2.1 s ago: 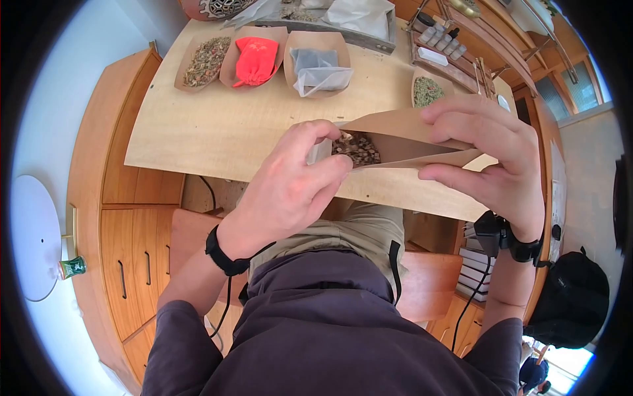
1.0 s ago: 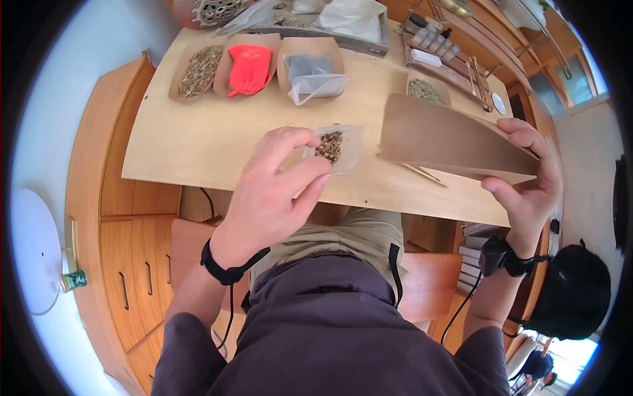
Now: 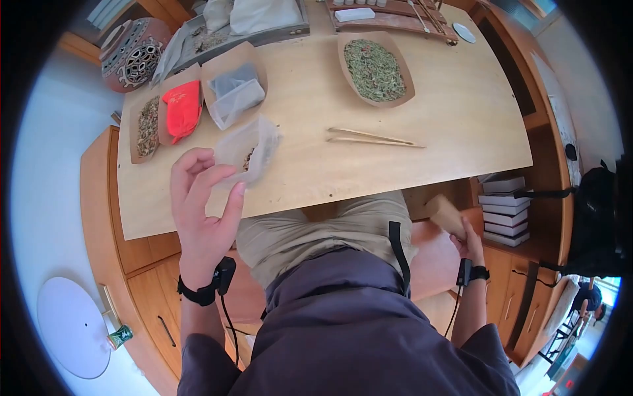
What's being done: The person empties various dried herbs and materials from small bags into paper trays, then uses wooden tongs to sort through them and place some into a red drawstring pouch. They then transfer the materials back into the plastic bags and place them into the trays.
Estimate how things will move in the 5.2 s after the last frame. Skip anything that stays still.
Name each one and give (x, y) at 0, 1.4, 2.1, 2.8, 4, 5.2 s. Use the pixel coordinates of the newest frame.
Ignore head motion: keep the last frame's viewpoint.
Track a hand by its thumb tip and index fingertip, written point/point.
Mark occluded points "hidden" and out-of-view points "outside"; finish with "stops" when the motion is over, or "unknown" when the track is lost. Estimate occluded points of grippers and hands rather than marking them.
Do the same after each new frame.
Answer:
brown paper tray: (445, 215) (305, 68) stops
translucent bag of brown herb pieces: (247, 152) (212, 213) (295, 187) (299, 185) (278, 184) (294, 188)
left hand: (235, 187)/(230, 171) (203, 236)/(187, 240) (272, 203)/(268, 204) (261, 196)/(249, 187) (234, 179)/(231, 177) (269, 202)/(267, 193)
right hand: (462, 220)/(458, 223) (339, 90)/(352, 47) (328, 194)/(324, 183) (342, 177)/(339, 169) (325, 189)/(317, 174) (323, 202)/(322, 192)

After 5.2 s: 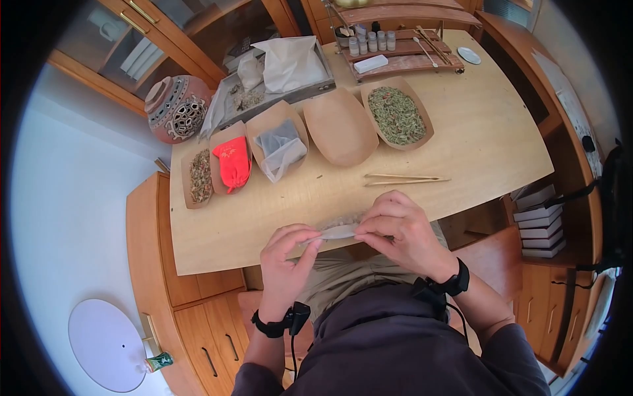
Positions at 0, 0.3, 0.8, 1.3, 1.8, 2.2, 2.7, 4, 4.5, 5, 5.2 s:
translucent bag of brown herb pieces: (338, 229) (335, 229) (346, 184) (320, 119) (314, 123) (319, 128) stops
translucent bag for green herbs: hidden hidden hidden hidden hidden (210, 112) (210, 112) (215, 103) (195, 98) (182, 116) (196, 151)
left hand: (318, 242)/(316, 234) (319, 241)/(316, 236) (297, 233)/(296, 225) (293, 234)/(295, 231) (293, 233)/(295, 230) (292, 231)/(295, 225) (221, 161)/(219, 156) (208, 121)/(202, 117) (183, 105)/(181, 108) (162, 130)/(166, 131) (172, 170)/(177, 166)
right hand: (363, 239)/(362, 230) (359, 242)/(352, 231) (370, 188)/(370, 182) (330, 139)/(332, 131) (326, 158)/(309, 134) (339, 176)/(332, 156) (362, 220)/(367, 222) (367, 218)/(373, 220) stops

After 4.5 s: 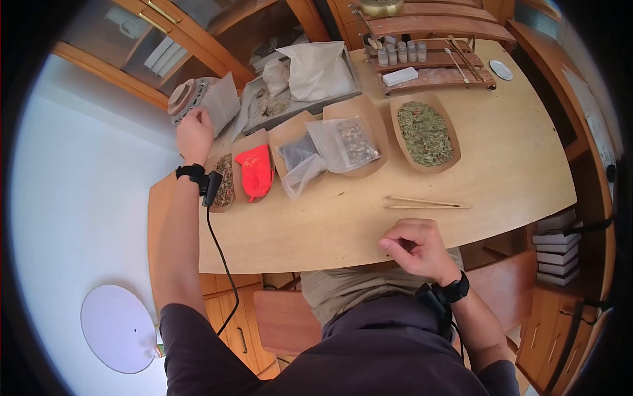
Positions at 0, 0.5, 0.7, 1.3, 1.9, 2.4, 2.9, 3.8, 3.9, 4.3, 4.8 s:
translucent bag for green herbs: (219, 104) (204, 124) (217, 163) (315, 266) (334, 259) (320, 275) (277, 283) (312, 246) (316, 244) (328, 239) (336, 229)
left hand: (206, 110)/(204, 112) (185, 137)/(188, 137) (193, 180)/(199, 175) (305, 253)/(292, 249) (311, 260)/(299, 260) (301, 271)/(303, 260) (272, 289)/(270, 286) (302, 269)/(300, 267) (306, 269)/(305, 267) (308, 259)/(307, 257) (316, 252)/(314, 248)
right hand: (384, 242)/(388, 244) (384, 244)/(388, 245) (383, 245)/(388, 245) (325, 272)/(348, 259) (367, 239)/(373, 235) (340, 264)/(339, 257) (287, 272)/(284, 263) (431, 181)/(438, 165) (436, 180)/(440, 167) (465, 179)/(467, 163) (449, 183)/(464, 153)

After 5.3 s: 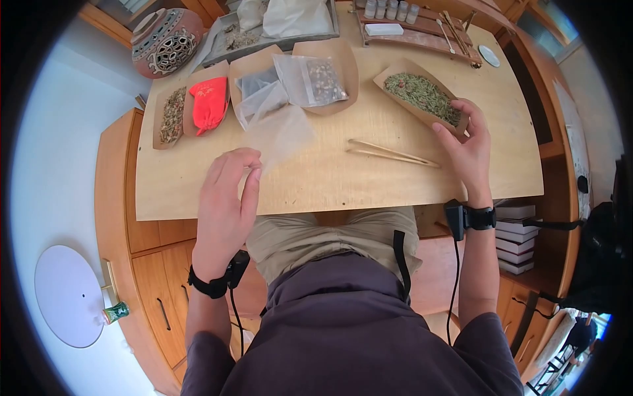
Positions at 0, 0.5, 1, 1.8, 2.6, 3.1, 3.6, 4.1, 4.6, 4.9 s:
translucent bag for green herbs: (278, 138) (284, 141) (292, 151) (291, 154) (301, 146) (307, 144) (302, 156) (307, 169) (300, 159) (293, 158)
brown paper tray for green herbs: (420, 97) (430, 118) (375, 166) (376, 185) (379, 174) (381, 171) (376, 177) (367, 177) (365, 153) (351, 140)
left hand: (256, 172)/(255, 162) (269, 182)/(273, 170) (289, 196)/(289, 172) (298, 207)/(303, 180) (293, 203)/(291, 194) (299, 206)/(304, 197) (306, 212)/(317, 203) (305, 212)/(289, 150) (301, 193)/(289, 133) (303, 191)/(284, 132)
right hand: (438, 125)/(451, 104) (459, 163)/(476, 132) (415, 216)/(435, 175) (387, 257)/(454, 143) (395, 218)/(432, 171) (394, 205)/(422, 171) (381, 202)/(401, 171) (367, 202)/(384, 167) (361, 184)/(374, 133) (341, 172)/(334, 111)

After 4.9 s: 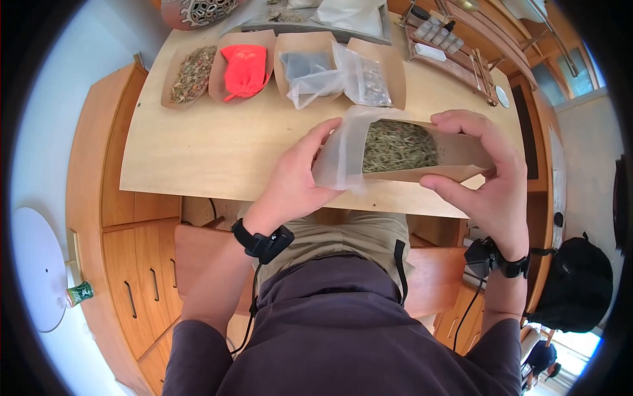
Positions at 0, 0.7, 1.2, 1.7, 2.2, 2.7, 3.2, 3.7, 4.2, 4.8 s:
translucent bag for green herbs: (343, 150) (328, 146) (327, 145) (324, 141) (327, 132) (329, 124) (333, 125) (331, 127) (316, 121) (315, 117)
brown paper tray for green herbs: (417, 149) (400, 139) (412, 137) (421, 138) (416, 131) (436, 122) (450, 123) (517, 147) (511, 265) (446, 239)
left hand: (345, 186)/(339, 122) (345, 183)/(329, 106) (345, 179)/(330, 113) (342, 173)/(326, 113) unknown
right hand: (428, 179)/(443, 126) (419, 174)/(422, 111) (436, 173)/(435, 108) (446, 172)/(444, 121) (452, 172)/(451, 125) (466, 162)/(471, 111) (468, 163)/(482, 117) (516, 197)/(556, 157) (511, 282)/(522, 269) (442, 248)/(439, 241)

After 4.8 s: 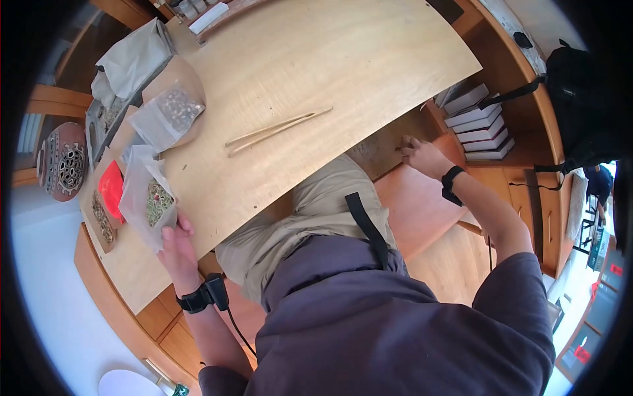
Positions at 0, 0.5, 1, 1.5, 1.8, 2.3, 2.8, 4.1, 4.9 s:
translucent bag for green herbs: (149, 198) (149, 198) (148, 201) (147, 204) (146, 200) (155, 195) (188, 199) (228, 55) (216, 41)
brown paper tray for green herbs: (408, 147) (409, 140) (436, 156) (429, 76) (236, 61) (220, 69) stops
left hand: (163, 228)/(155, 197) (163, 228)/(155, 197) (156, 235)/(155, 200) (143, 242)/(163, 199) (147, 237)/(161, 201) (159, 234)/(173, 206) (179, 229)/(168, 205) (190, 228)/(188, 220) (191, 231)/(188, 225)
right hand: (413, 155)/(406, 150) (417, 156)/(413, 152) (450, 172)/(451, 152) (443, 118)/(483, 85) (257, 83)/(274, 33) (240, 144)/(220, 103) (211, 180)/(203, 173) (258, 62)/(263, 55) (234, 43)/(238, 36)

